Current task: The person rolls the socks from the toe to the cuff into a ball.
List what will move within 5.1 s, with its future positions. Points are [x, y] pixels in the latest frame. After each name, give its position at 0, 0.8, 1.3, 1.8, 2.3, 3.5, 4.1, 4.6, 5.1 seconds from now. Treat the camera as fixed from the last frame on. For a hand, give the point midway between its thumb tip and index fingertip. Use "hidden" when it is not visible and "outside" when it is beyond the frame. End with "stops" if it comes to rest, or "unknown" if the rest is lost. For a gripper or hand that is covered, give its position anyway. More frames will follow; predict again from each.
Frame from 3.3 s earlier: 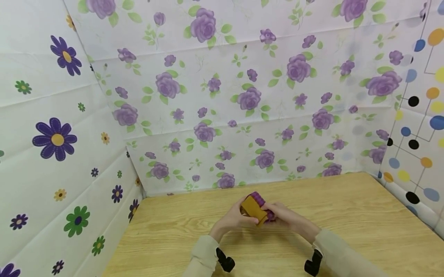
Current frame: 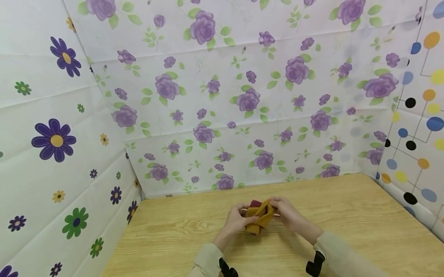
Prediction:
mustard and purple sock bundle: [259, 216] [265, 228] [266, 230] [263, 230] [260, 217] [249, 198] [251, 197] [254, 203] [255, 205]
left hand: [253, 210] [261, 224] [263, 223] [261, 219] [257, 211] [242, 193] [245, 191] [250, 197] [252, 200]
right hand: [263, 200] [259, 205] [262, 215] [260, 210] [265, 199] [260, 204] [252, 208] [258, 203] [261, 202]

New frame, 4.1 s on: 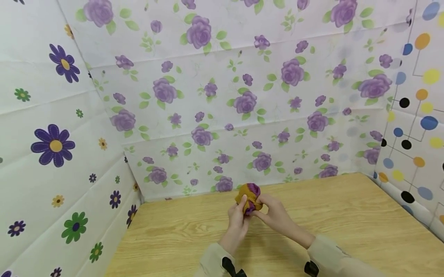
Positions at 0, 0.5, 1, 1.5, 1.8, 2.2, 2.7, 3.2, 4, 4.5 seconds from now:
mustard and purple sock bundle: [249, 199] [252, 204] [254, 206] [248, 200] [250, 195] [250, 199] [250, 199] [249, 199] [253, 209] [250, 207]
left hand: [243, 192] [248, 199] [250, 201] [245, 195] [246, 190] [246, 190] [249, 195] [248, 194] [253, 201] [247, 203]
right hand: [251, 209] [256, 204] [259, 203] [258, 206] [257, 198] [256, 197] [259, 194] [254, 205] [259, 201] [255, 207]

